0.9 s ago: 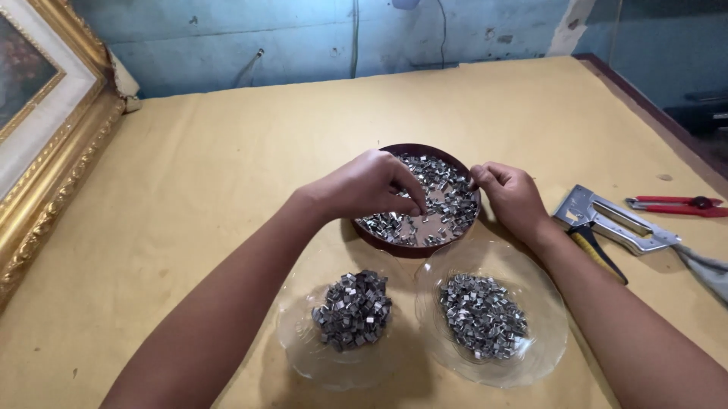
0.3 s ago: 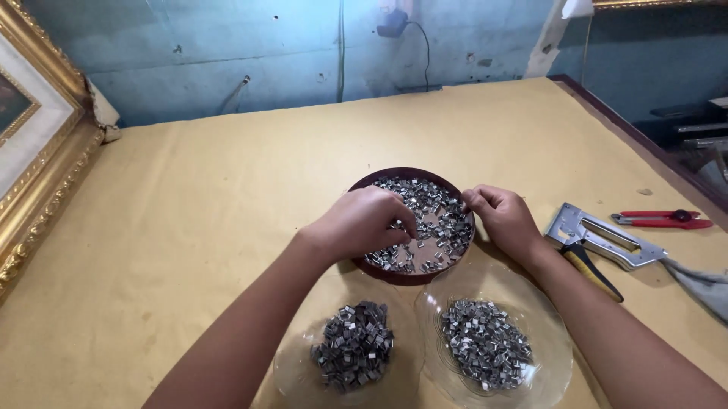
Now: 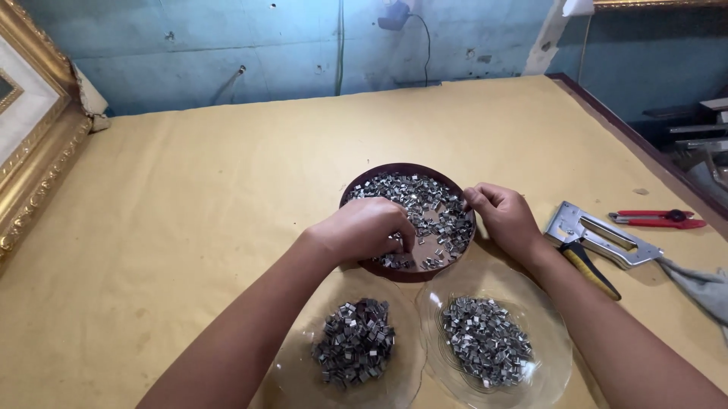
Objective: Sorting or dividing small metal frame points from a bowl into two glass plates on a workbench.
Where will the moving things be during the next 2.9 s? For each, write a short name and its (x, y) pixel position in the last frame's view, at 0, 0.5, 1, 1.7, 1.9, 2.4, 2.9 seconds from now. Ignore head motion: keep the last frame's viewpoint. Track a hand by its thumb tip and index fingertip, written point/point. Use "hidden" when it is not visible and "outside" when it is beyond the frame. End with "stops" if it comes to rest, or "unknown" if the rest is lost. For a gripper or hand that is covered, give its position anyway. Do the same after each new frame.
pinch of small metal frame points: (399, 241) (399, 240) (372, 266) hidden hidden hidden (375, 259)
left hand: (401, 249)/(409, 252) (402, 251)/(404, 250) (368, 271)/(373, 272) (407, 245)/(420, 239) (408, 248)/(411, 244) (409, 252)/(412, 246) (365, 258)/(378, 261)

